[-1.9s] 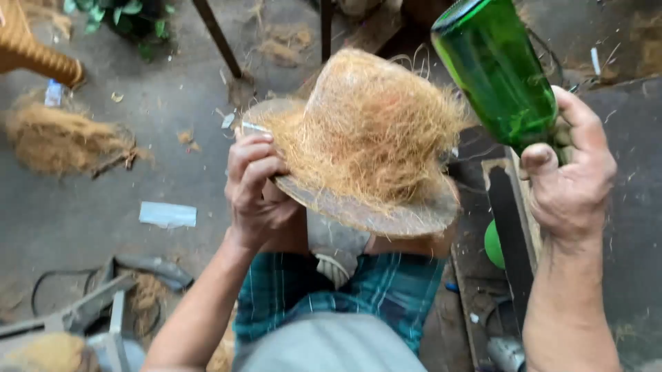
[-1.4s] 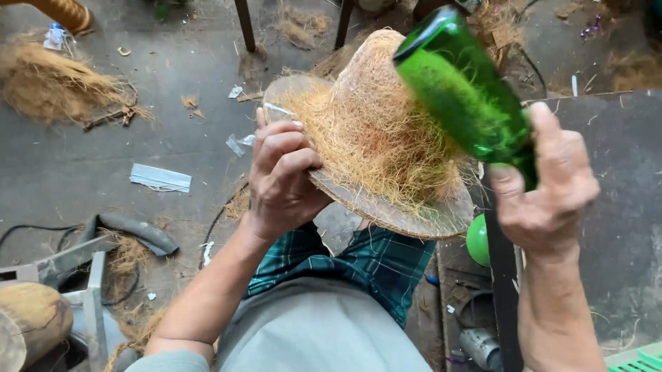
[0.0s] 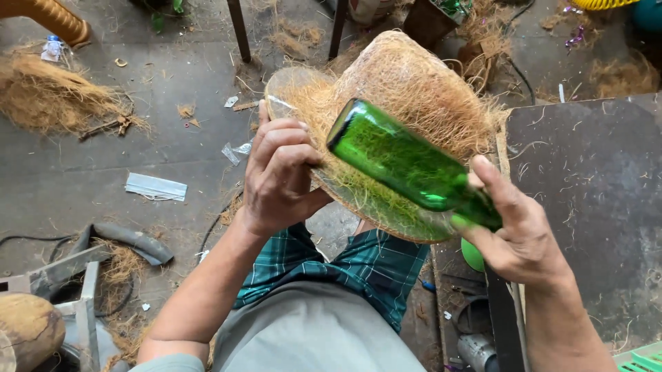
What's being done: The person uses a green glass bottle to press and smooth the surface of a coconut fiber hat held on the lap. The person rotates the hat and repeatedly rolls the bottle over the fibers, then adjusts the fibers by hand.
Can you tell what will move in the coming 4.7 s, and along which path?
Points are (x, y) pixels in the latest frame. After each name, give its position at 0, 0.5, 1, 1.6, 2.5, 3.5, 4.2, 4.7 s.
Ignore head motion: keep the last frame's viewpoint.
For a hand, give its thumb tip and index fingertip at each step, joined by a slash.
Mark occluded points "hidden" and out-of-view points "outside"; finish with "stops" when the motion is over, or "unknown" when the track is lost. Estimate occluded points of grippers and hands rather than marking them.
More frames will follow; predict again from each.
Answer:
coconut fiber hat: (383, 134) (358, 152) (351, 168) (351, 148) (359, 148) (353, 163) (341, 169) (331, 188)
green glass bottle: (405, 163) (466, 82) (429, 140) (380, 177) (390, 149) (384, 188) (395, 216) (447, 157)
left hand: (340, 193)/(319, 157) (311, 192)/(288, 178) (272, 159)/(251, 143) (277, 151)/(246, 131) (280, 152)/(250, 129) (270, 122)/(251, 95) (276, 127)/(250, 97) (251, 147)/(241, 118)
right hand: (457, 222)/(483, 166) (533, 126)/(487, 133) (469, 201)/(501, 165) (452, 236)/(442, 190) (476, 236)/(455, 199) (456, 249)/(435, 246) (444, 217)/(448, 203) (501, 214)/(490, 193)

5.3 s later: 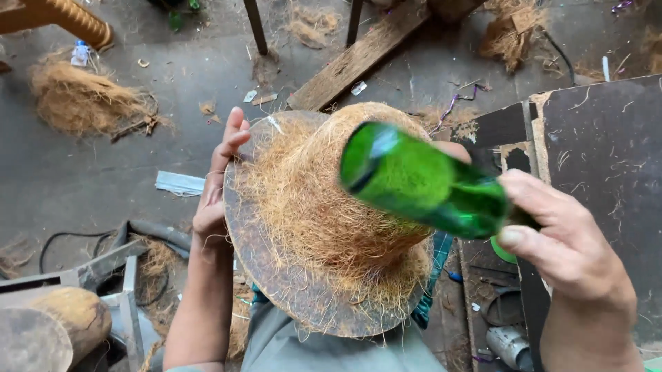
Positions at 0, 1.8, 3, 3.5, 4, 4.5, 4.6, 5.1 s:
coconut fiber hat: (331, 217) (397, 204) (397, 204) (394, 198) (373, 216) stops
green glass bottle: (429, 186) (456, 145) (432, 244) (520, 181) (428, 119) (415, 151) (416, 156) (419, 198)
left hand: (250, 203)/(245, 136) (488, 65)/(471, 78) (362, 337)/(391, 284) (349, 183)/(372, 136) (302, 216)/(311, 178) (410, 118)/(392, 143) (407, 141)/(398, 131) (394, 222)/(409, 196)
right hand: (503, 232)/(482, 214) (501, 179)/(499, 147) (481, 238)/(491, 225) (472, 235)/(472, 218) (459, 178)/(454, 147) (450, 175)/(456, 122) (443, 187)/(455, 129) (450, 224)/(462, 179)

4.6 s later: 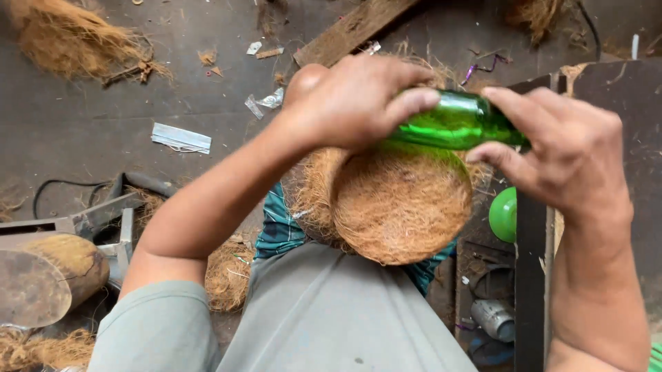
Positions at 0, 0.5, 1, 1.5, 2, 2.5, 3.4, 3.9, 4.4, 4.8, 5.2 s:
coconut fiber hat: (388, 181) (388, 181) (388, 181) (405, 166) (383, 171) (383, 171) (383, 171) (390, 176) (382, 180) (369, 185) (369, 185)
green glass bottle: (445, 120) (443, 166) (405, 222) (549, 177) (501, 57) (427, 108) (401, 199) (539, 169) (497, 107) (411, 86) (415, 147)
left hand: (440, 100)/(426, 92) (415, 189)/(437, 161) (374, 325)/(400, 287) (352, 163)/(380, 110) (300, 135)/(309, 87) (419, 65)/(379, 97) (397, 279)/(402, 235) (317, 162)/(346, 97) (312, 217)/(327, 149) (343, 23)/(366, 15) (384, 179)/(390, 116)
right hand: (469, 157)/(490, 93) (470, 196)/(491, 149) (488, 240)/(483, 215) (491, 219)/(474, 193) (510, 131)/(517, 101) (456, 144)/(458, 67) (484, 221)/(464, 199) (477, 220)/(477, 199) (475, 173)/(473, 154) (471, 93)/(467, 61) (459, 164)/(450, 99)

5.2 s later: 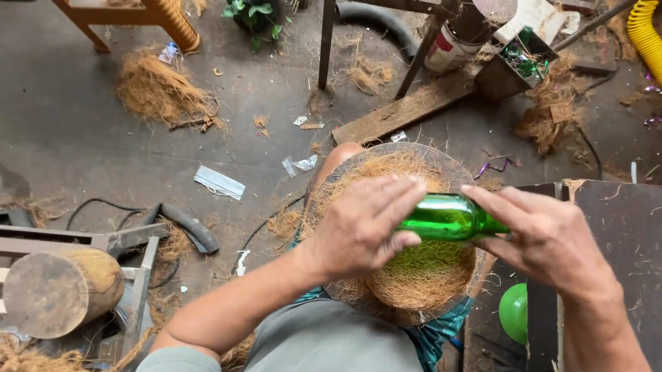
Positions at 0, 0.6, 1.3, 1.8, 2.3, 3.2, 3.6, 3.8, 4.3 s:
coconut fiber hat: (398, 243) (398, 243) (428, 234) (427, 246) stops
green glass bottle: (440, 217) (475, 293) (538, 168) (515, 168) (462, 207) (494, 236) (485, 211) (495, 235) (469, 263)
left hand: (418, 236)/(425, 190) (350, 343)/(378, 308) (385, 285)/(369, 223) (377, 166)/(387, 129) (442, 198)/(441, 172) (506, 156)/(513, 162) (520, 180)/(463, 184) (511, 218)/(477, 194) (451, 302)/(475, 255)
right hand: (473, 239)/(469, 185) (496, 306)/(505, 294) (508, 218)/(490, 199) (537, 229)/(542, 215) (483, 235)/(500, 190) (574, 281)/(539, 262) (516, 239)/(519, 216) (497, 267)/(519, 219) (485, 294)/(507, 259)

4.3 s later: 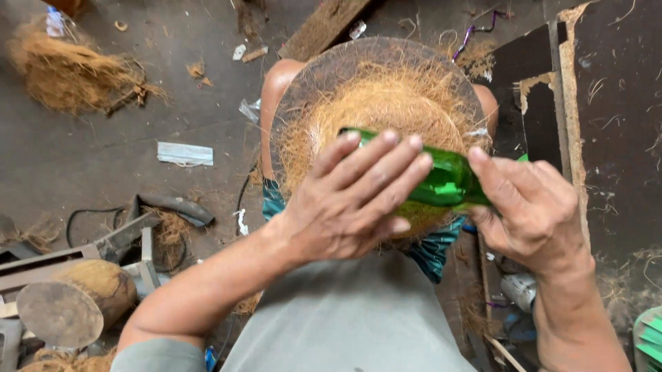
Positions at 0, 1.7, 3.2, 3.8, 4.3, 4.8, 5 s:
coconut fiber hat: (381, 124) (381, 124) (356, 170) (346, 169) stops
green glass bottle: (429, 174) (435, 119) (478, 122) (434, 157) (438, 225) (395, 79) (392, 107)
right hand: (461, 199)/(478, 153) (462, 182)/(484, 139) (507, 175)/(478, 176) (454, 213)/(503, 174) (511, 234)/(507, 193) (476, 74)/(468, 57) (447, 133)/(444, 70)

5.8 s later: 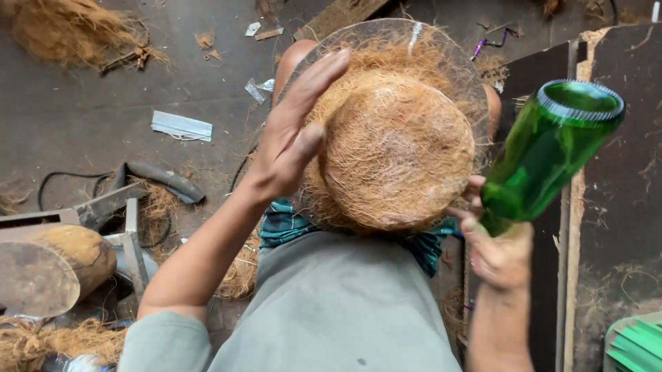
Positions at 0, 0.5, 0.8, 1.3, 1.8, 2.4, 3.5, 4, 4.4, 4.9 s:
coconut fiber hat: (385, 134) (395, 130) (424, 136) (424, 136) (424, 136) (424, 136) (424, 136) (407, 133) (397, 148) (384, 141)
green glass bottle: (546, 155) (548, 35) (538, 77) (481, 176) (392, 267) (447, 199) (617, 94) (576, 48) (489, 100) (529, 121)
left hand: (317, 129)/(345, 60) (356, 233)/(326, 152) (363, 162)/(359, 82) (488, 159)/(523, 97) (360, 283)/(376, 284) (469, 163)/(453, 137) unknown
right hand: (465, 221)/(479, 187) (497, 105)/(490, 86) (516, 158)/(535, 125) (476, 215)/(530, 168) (426, 288)/(452, 262) (468, 243)/(484, 209) (539, 176)/(531, 168) (512, 121)/(506, 102) (521, 175)/(550, 112) (495, 181)/(498, 151)

